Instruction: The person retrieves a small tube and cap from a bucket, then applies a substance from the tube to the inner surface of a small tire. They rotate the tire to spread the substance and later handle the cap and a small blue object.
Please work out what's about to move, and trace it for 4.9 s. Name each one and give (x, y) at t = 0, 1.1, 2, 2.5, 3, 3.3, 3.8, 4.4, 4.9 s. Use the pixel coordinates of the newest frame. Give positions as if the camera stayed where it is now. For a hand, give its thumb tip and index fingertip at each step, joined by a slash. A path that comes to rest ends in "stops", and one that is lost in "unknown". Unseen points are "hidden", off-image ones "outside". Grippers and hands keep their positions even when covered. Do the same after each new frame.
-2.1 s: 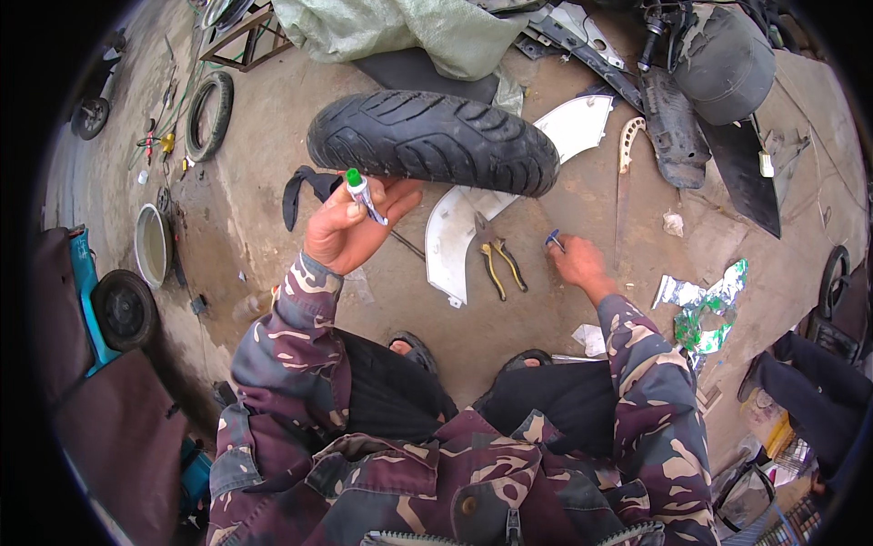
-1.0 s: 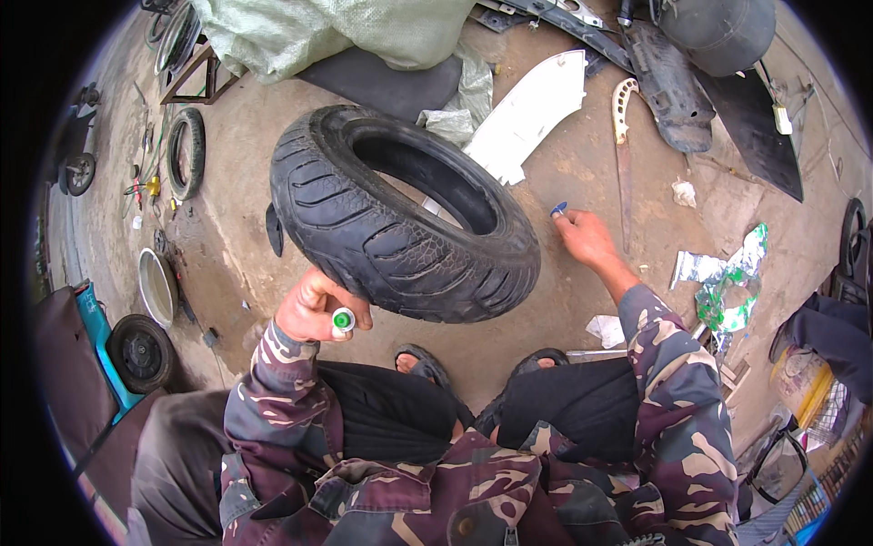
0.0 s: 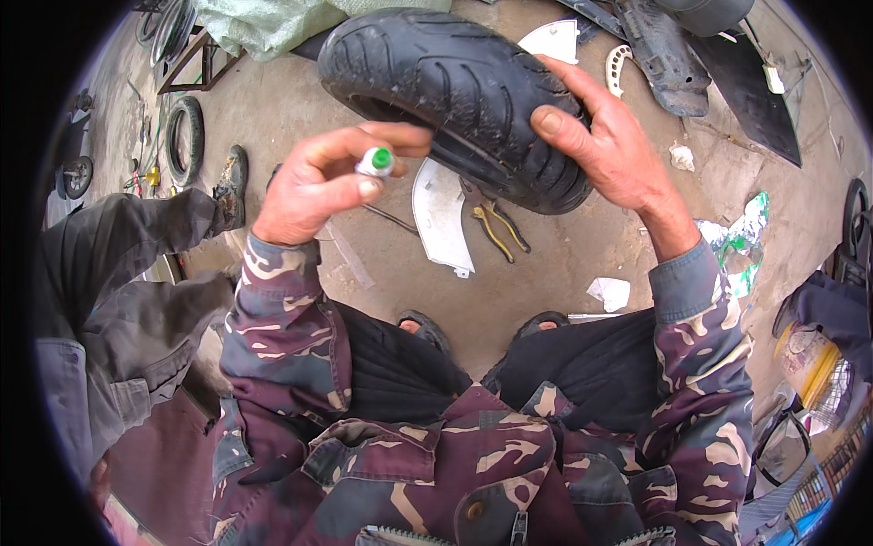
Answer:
small black scooter tire: (457, 109) (392, 114) (396, 94) (386, 97) (376, 163) (390, 169) (379, 177) (411, 166) (407, 169)
small white and blue glue tube: (374, 167) (400, 161) (414, 161) (404, 154) (402, 158) (401, 162) (397, 170) (451, 165) (442, 181)
small green tube cap: (382, 158) (423, 157) (437, 154) (426, 145) (424, 149) (422, 153) (417, 162) (472, 159) (471, 171)
left hand: (380, 187)/(401, 164) (399, 171)/(396, 140) (414, 174)/(413, 161) (404, 167)/(404, 153) (323, 160)/(365, 201) (316, 165)/(358, 202) (300, 169)/(373, 191) (335, 134)/(388, 177) (431, 186)/(432, 182)
right hand: (532, 117)/(534, 61) (377, 113)/(372, 52) (364, 70)/(386, 30) (351, 72)/(382, 28) (418, 228)/(429, 125) (434, 275)/(453, 171) (433, 293)/(443, 196) (446, 309)/(475, 210) (439, 307)/(468, 204)

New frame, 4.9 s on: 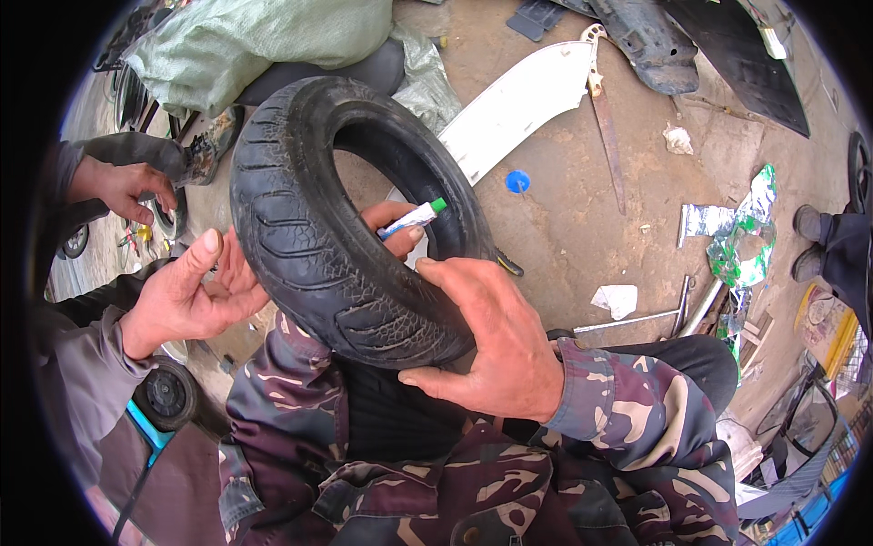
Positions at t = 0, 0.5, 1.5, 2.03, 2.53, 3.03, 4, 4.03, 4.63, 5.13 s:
small black scooter tire: (362, 222) (352, 219) (351, 221) (353, 215) (350, 215) (353, 209) (356, 199) stops
small white and blue glue tube: (408, 221) (388, 214) (409, 225) (397, 202) (379, 173) (406, 158) (413, 165) stops
small green tube cap: (438, 205) (424, 206) (445, 222) (448, 328) (351, 370) (351, 348) (352, 334) stops
left hand: (395, 232)/(399, 222) (402, 227)/(406, 216) (411, 230)/(424, 230) (400, 205)/(408, 207) (379, 183)/(377, 175) (397, 167)/(394, 159) stops
right hand: (418, 369)/(425, 262) (460, 197)/(464, 201) (441, 225)/(441, 212) (424, 338)/(426, 312) (355, 378)/(318, 391) (360, 351)/(318, 372) (361, 339)/(320, 358) (361, 339)/(320, 358) (359, 342)/(319, 358) (360, 333)/(319, 357)

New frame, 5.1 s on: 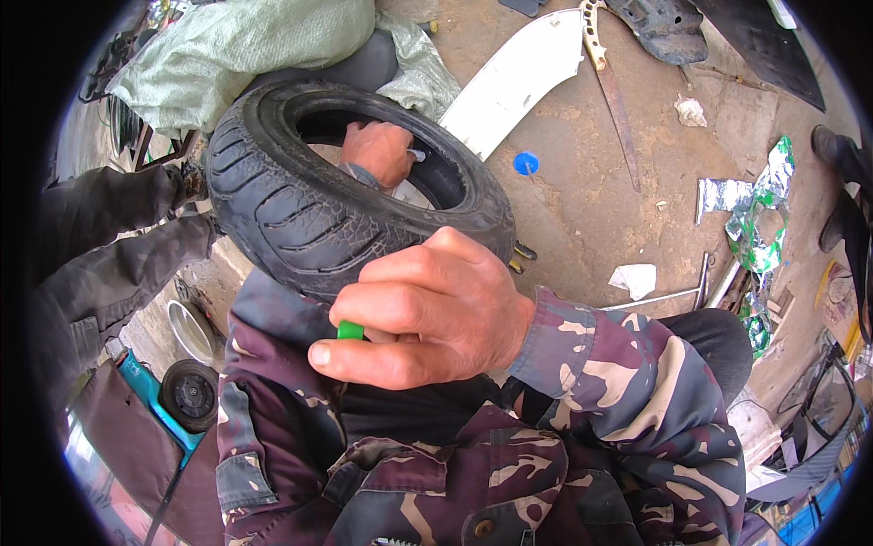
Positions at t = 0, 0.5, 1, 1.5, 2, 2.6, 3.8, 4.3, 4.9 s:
small white and blue glue tube: (416, 154) (421, 156) (419, 154) (423, 156) (419, 150) (415, 160) (411, 103) (440, 112) (441, 110)
small green tube cap: (351, 330) (350, 331) (353, 331) (352, 335) (353, 336) (355, 332) (479, 125) hidden hidden
left hand: (408, 157)/(401, 153) (413, 159)/(404, 152) (408, 158)/(406, 149) (416, 159)/(412, 151) (408, 154)/(404, 146) (403, 167)/(409, 152) (393, 102)/(423, 104) (427, 112)/(454, 120) (425, 109)/(448, 105)
right hand: (362, 328)/(317, 355) (364, 331)/(316, 359) (360, 329)/(316, 359) (362, 335)/(316, 365) (362, 335)/(318, 363) (364, 331)/(319, 359) (455, 160)/(458, 114) (459, 158)/(464, 132) (453, 156)/(473, 145)

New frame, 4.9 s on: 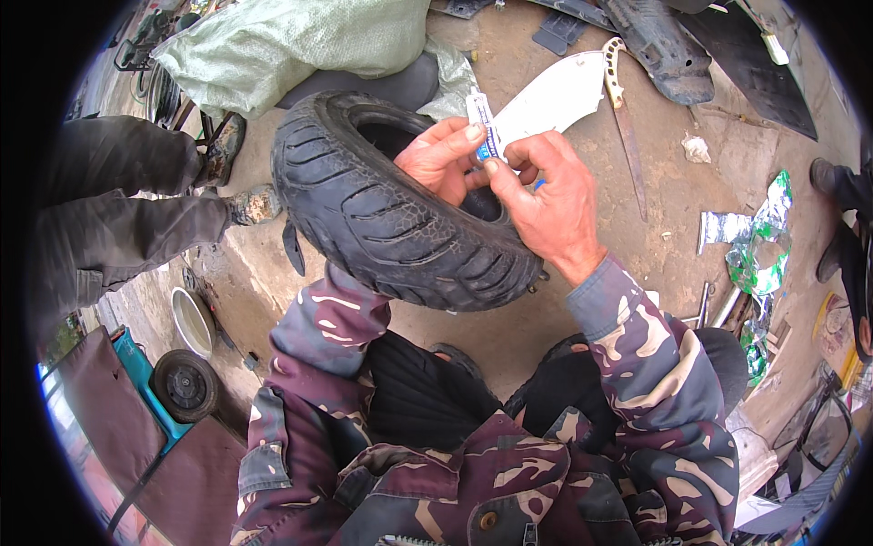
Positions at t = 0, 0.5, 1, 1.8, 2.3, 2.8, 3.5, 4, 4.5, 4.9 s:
small black scooter tire: (405, 203) (401, 207) (408, 209) (407, 212) (405, 213) (410, 211) (406, 206) (398, 208) (401, 225) (399, 226)
small white and blue glue tube: (483, 128) (470, 139) (491, 168) (498, 177) (499, 181) (490, 163) (486, 151) (471, 156) (434, 174) (450, 172)
small green tube cap: hidden (554, 141) (539, 155) (526, 168) (518, 176) (508, 145) (454, 121) (435, 137) (414, 175) hidden
left hand: (469, 125)/(488, 125) (461, 142)/(474, 131) (476, 177)/(484, 171) (486, 196)/(492, 181) (488, 197)/(491, 188) (486, 177)/(487, 167) (481, 148)/(483, 139) (461, 150)/(457, 134) (429, 185)/(428, 167) (441, 185)/(450, 168)
right hand: (490, 169)/(508, 162) (551, 151)/(542, 135) (542, 163)/(527, 143) (520, 169)/(529, 176) (518, 165)/(534, 172) (510, 160)/(522, 163) (503, 178)/(510, 175) (491, 201)/(523, 159) (420, 339)/(406, 249) (435, 331)/(427, 243)

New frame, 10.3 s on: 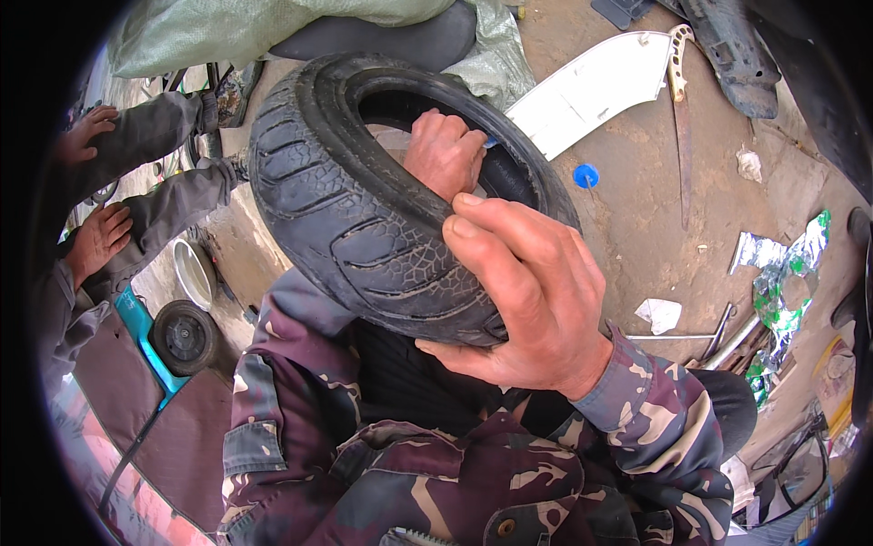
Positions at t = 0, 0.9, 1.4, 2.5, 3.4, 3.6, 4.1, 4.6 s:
left hand: (482, 151)/(486, 143) (480, 154)/(479, 152) (468, 144)/(468, 144) (475, 151)/(477, 148) (470, 145)/(471, 143) (471, 150)/(471, 147) (474, 152)/(474, 146) (480, 153)/(480, 150)

